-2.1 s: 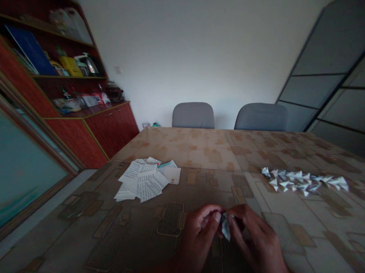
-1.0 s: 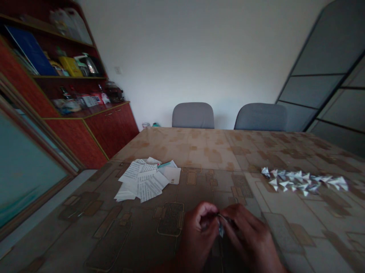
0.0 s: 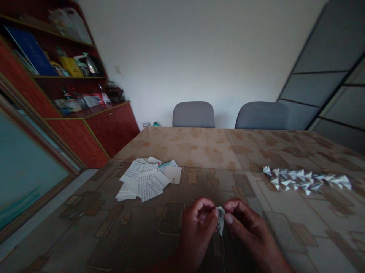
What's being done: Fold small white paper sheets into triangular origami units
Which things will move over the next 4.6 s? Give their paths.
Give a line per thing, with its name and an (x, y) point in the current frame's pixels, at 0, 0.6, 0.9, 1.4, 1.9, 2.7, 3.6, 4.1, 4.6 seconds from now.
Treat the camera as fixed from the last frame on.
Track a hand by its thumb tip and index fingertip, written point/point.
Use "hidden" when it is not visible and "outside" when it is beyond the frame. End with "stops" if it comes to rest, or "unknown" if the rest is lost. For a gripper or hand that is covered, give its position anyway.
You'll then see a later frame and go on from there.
small folded white paper: (220, 219) (221, 220) (222, 221) (225, 223) (227, 224) (227, 229) (223, 217) stops
left hand: (220, 208)/(216, 214) (223, 209)/(218, 217) (222, 210)/(220, 218) (220, 212)/(224, 217) (220, 214)/(225, 220) (222, 223)/(230, 224) (216, 213)/(223, 214) stops
right hand: (226, 214)/(225, 217) (229, 211)/(223, 217) (228, 216)/(224, 217) (231, 218)/(226, 220) (230, 216)/(225, 220) (233, 218)/(229, 224) (231, 215)/(228, 213) (228, 215)/(225, 217) (226, 213)/(224, 214)

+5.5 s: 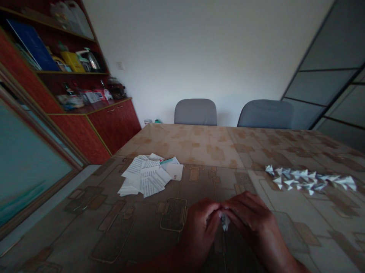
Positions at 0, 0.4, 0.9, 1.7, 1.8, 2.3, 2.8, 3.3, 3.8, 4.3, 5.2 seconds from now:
small folded white paper: (225, 221) (225, 219) (221, 210) (221, 216) (222, 217) (223, 219) (224, 217) (224, 216) (223, 216) (225, 220) (224, 221)
left hand: (219, 212)/(226, 216) (219, 213)/(225, 218) (222, 203)/(221, 209) (222, 205)/(221, 218) (221, 207)/(221, 218) (222, 210)/(224, 214) (221, 209)/(223, 208) (223, 212)/(227, 222) (222, 208)/(225, 219) (223, 213)/(227, 219) (222, 213)/(225, 222)
right hand: (223, 213)/(220, 210) (223, 212)/(220, 210) (229, 203)/(225, 208) (226, 209)/(224, 212) (225, 209)/(224, 211) (226, 209)/(224, 209) (228, 210)/(225, 216) (227, 209)/(227, 214) (227, 204)/(227, 210) (225, 207)/(225, 213) (224, 208)/(224, 212)

